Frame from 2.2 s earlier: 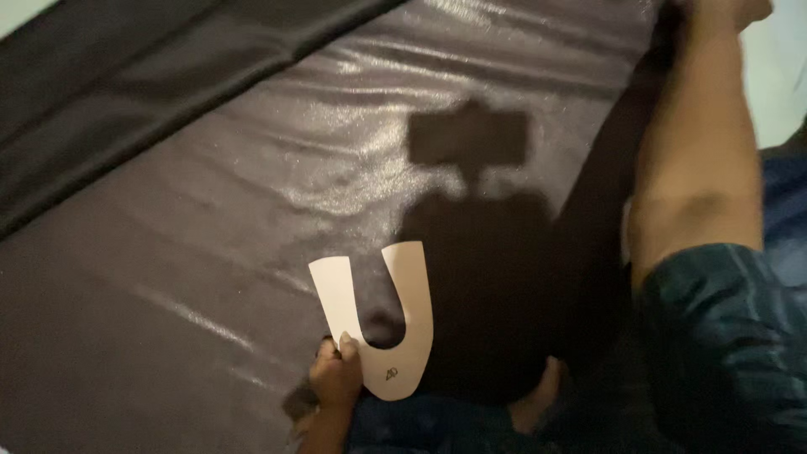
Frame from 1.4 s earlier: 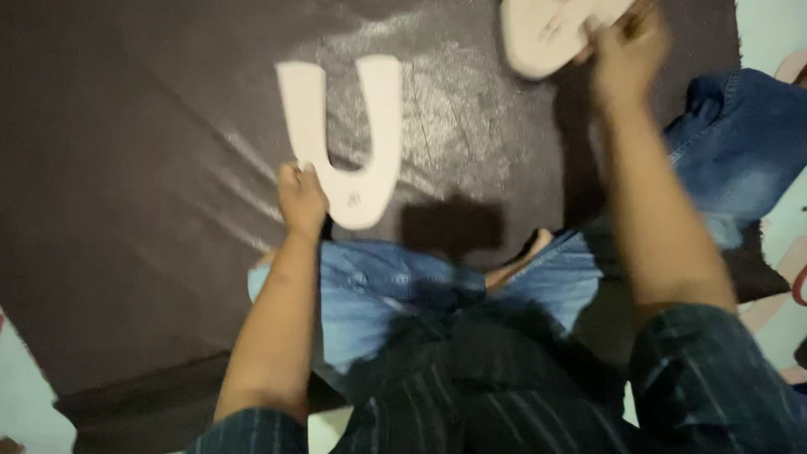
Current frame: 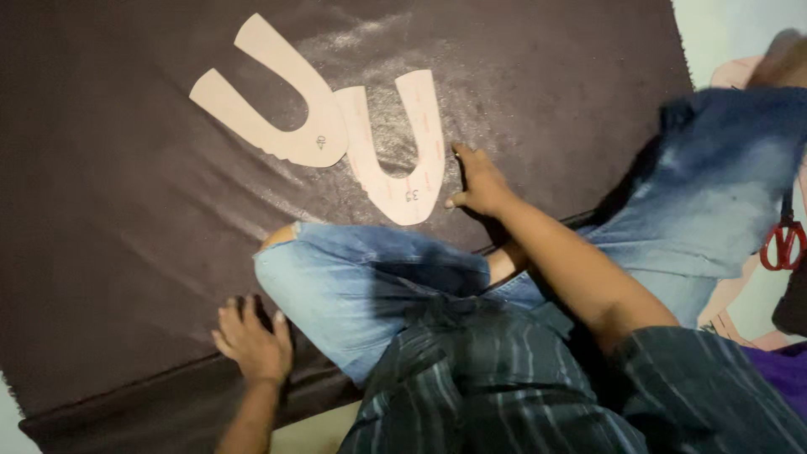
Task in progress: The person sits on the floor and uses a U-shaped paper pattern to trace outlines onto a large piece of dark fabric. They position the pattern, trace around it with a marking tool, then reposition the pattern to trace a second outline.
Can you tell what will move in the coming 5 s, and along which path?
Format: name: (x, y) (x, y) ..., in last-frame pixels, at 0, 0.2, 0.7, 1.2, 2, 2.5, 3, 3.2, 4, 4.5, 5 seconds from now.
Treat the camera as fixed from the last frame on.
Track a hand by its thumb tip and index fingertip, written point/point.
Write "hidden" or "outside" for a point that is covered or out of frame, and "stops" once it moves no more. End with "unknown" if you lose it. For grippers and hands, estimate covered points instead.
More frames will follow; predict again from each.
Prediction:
U-shaped paper pattern marked 40: (313, 137) (313, 137) (313, 137) (313, 137) (313, 137) (313, 137) (272, 142) (270, 153) (269, 166) stops
U-shaped paper pattern marked 39: (406, 190) (406, 190) (406, 190) (406, 190) (406, 190) (406, 190) (393, 190) (386, 196) (464, 172) (394, 221) (393, 221)
small marking pen: (456, 155) (457, 153) (466, 149) (456, 186) (439, 275) (451, 184) (427, 158) (421, 155) (510, 161) (435, 194) (434, 195)
left hand: (280, 314)/(246, 299) (298, 328)/(269, 314) (308, 333)/(272, 313) (239, 284)/(243, 288) (389, 290)/(376, 279) (381, 241)/(370, 229) (332, 168)/(308, 142) (329, 181)/(304, 154) (346, 229)/(315, 190) (359, 242)/(327, 190) (362, 241)/(329, 190)
right hand: (448, 207)/(456, 145) (449, 204)/(458, 142) (456, 205)/(469, 140) (449, 203)/(456, 182) (446, 281)/(442, 273) (434, 204)/(447, 181) (409, 189)/(429, 148) (403, 182)/(420, 150) (488, 157)/(501, 145) (424, 203)/(432, 185) (422, 207)/(429, 186)

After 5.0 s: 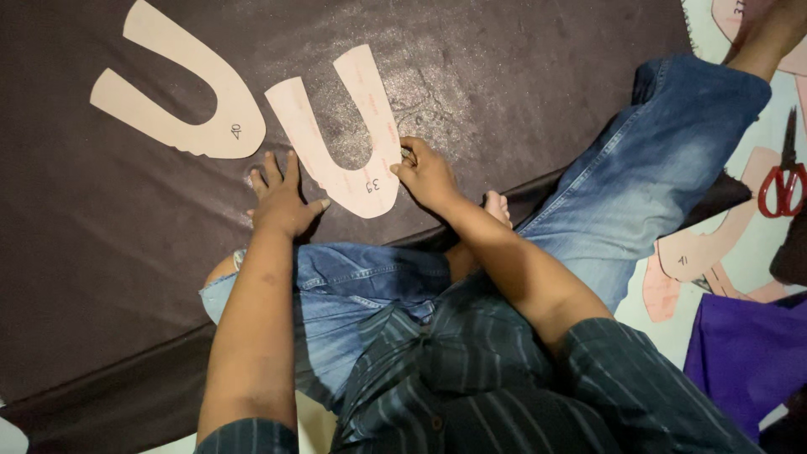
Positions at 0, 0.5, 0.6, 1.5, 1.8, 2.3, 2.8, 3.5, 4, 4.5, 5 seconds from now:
U-shaped paper pattern marked 39: (362, 183) (359, 181) (361, 181) (365, 180) (394, 131) (356, 155) stops
small marking pen: (407, 154) (406, 147) (406, 147) (410, 152) (452, 105) (408, 125) (407, 125) (414, 125) (413, 127) (411, 126) (416, 121)
left hand: (331, 207)/(292, 152) (323, 199)/(296, 150) (322, 199)/(295, 150) (321, 203)/(291, 151) (322, 203)/(292, 150) (308, 174)/(290, 141) (309, 166)/(284, 134) (304, 167)/(293, 135) (303, 164)/(294, 133) (304, 161)/(296, 132) (288, 159)/(271, 129)
right hand: (394, 168)/(401, 144) (394, 164)/(405, 139) (394, 164)/(405, 138) (401, 160)/(407, 142) (430, 114)/(436, 103) (391, 136)/(400, 124) (390, 136)/(396, 122) (407, 134)/(401, 113) (407, 134)/(399, 112) (407, 134)/(401, 111) (406, 137)/(411, 107)

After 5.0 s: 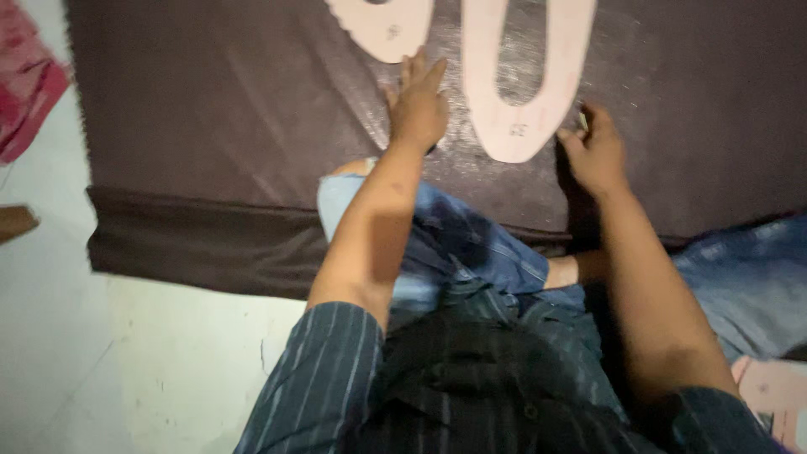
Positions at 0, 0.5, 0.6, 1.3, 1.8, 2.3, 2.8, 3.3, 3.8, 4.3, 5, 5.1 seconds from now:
small marking pen: (583, 122) (587, 118) (589, 118) (590, 119) (582, 122) (554, 153) (547, 175) (561, 174) hidden hidden (575, 131) (573, 121)
left hand: (444, 96)/(445, 59) (343, 136)/(318, 104) (331, 146)/(302, 114) (308, 145)/(266, 129) (306, 144)/(270, 124) (359, 112)/(352, 99) (443, 154)/(429, 115) (439, 155)/(423, 114) (443, 158)/(423, 116) (443, 157)/(426, 116) (466, 125)/(450, 77) (468, 125)/(450, 77)
right hand: (564, 133)/(586, 106) (557, 139)/(589, 104) (558, 139)/(590, 105) (559, 139)/(591, 105) (556, 144)/(586, 108) (541, 166)/(555, 142) (543, 180)/(547, 162) (559, 174)/(567, 150) (682, 155)/(739, 156) (668, 159)/(723, 156) (568, 138)/(582, 113) (566, 133)/(581, 106)

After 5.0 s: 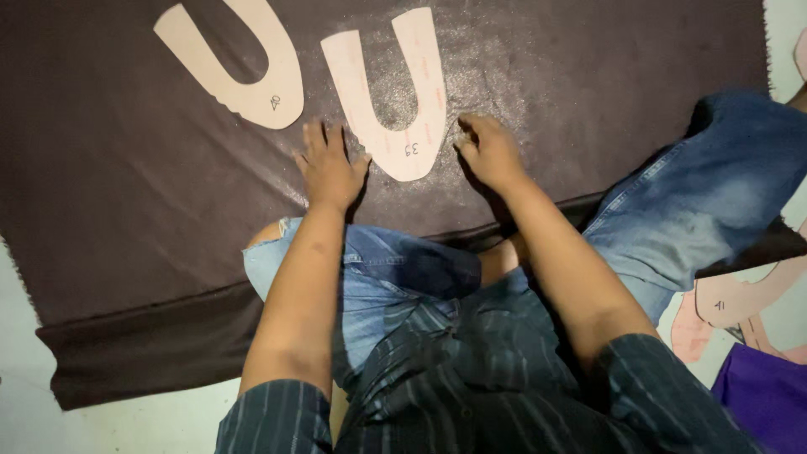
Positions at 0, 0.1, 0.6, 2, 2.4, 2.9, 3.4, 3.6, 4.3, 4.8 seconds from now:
left hand: (369, 159)/(339, 123) (370, 159)/(338, 123) (354, 149)/(344, 120) stops

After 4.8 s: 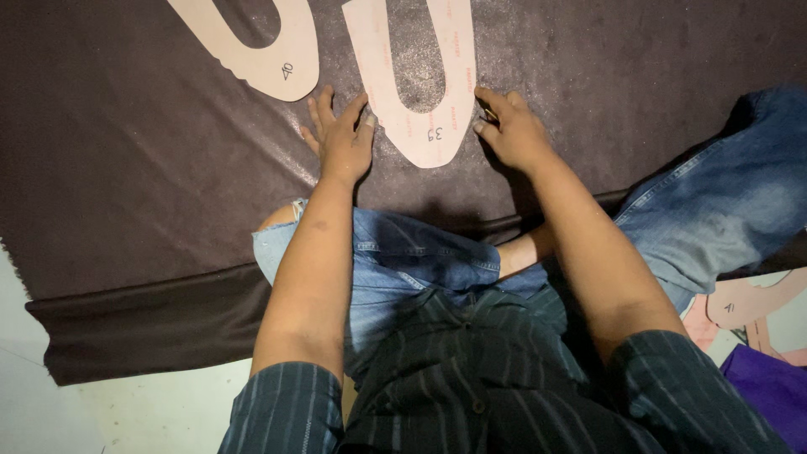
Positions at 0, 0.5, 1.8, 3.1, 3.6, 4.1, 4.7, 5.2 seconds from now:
U-shaped paper pattern marked 39: (426, 130) (427, 128) (443, 129) (439, 131) (432, 130) (441, 135) (428, 127) (422, 123)
small marking pen: (485, 111) (481, 112) (385, 129) (377, 113) (374, 108) (362, 74) (357, 46) (348, 21)
left hand: (373, 122)/(368, 98) (395, 137)/(376, 98) (436, 184)/(435, 181) (440, 167)/(435, 151) (439, 147)/(411, 110) (420, 146)/(415, 135) (407, 126)/(397, 107) (394, 119)/(382, 89)
right hand: (479, 129)/(479, 90) (473, 129)/(480, 91) (383, 136)/(388, 131) (382, 115)/(381, 113) (377, 109)/(376, 109) (361, 77)/(361, 77) (360, 54)/(362, 52) (354, 31)/(357, 25)

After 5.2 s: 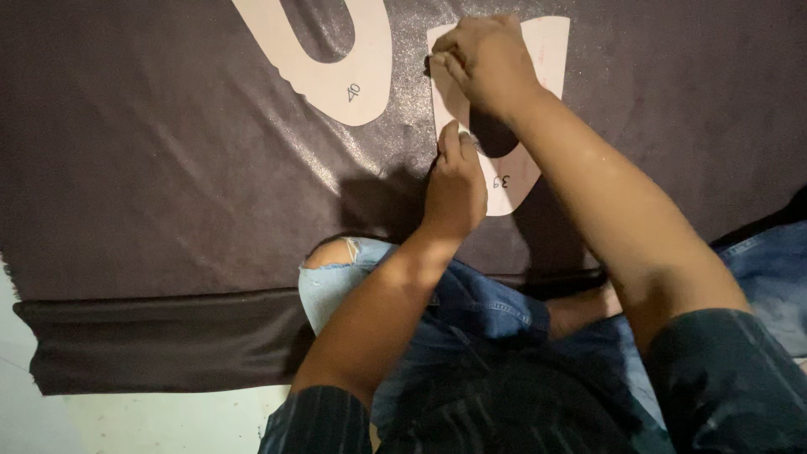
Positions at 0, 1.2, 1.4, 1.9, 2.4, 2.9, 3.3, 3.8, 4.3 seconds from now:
small marking pen: (439, 55) (440, 18) (441, 15) (462, 15) (471, 17) (482, 22) (471, 54) (470, 108) (468, 124)
right hand: (443, 67)/(446, 60) (431, 27)/(436, 22) (431, 20)/(436, 16) (455, 24)/(457, 17) (467, 23)/(467, 17) (479, 25)/(482, 22) (472, 53)/(476, 50) (471, 109)/(472, 104) (478, 128)/(475, 123)

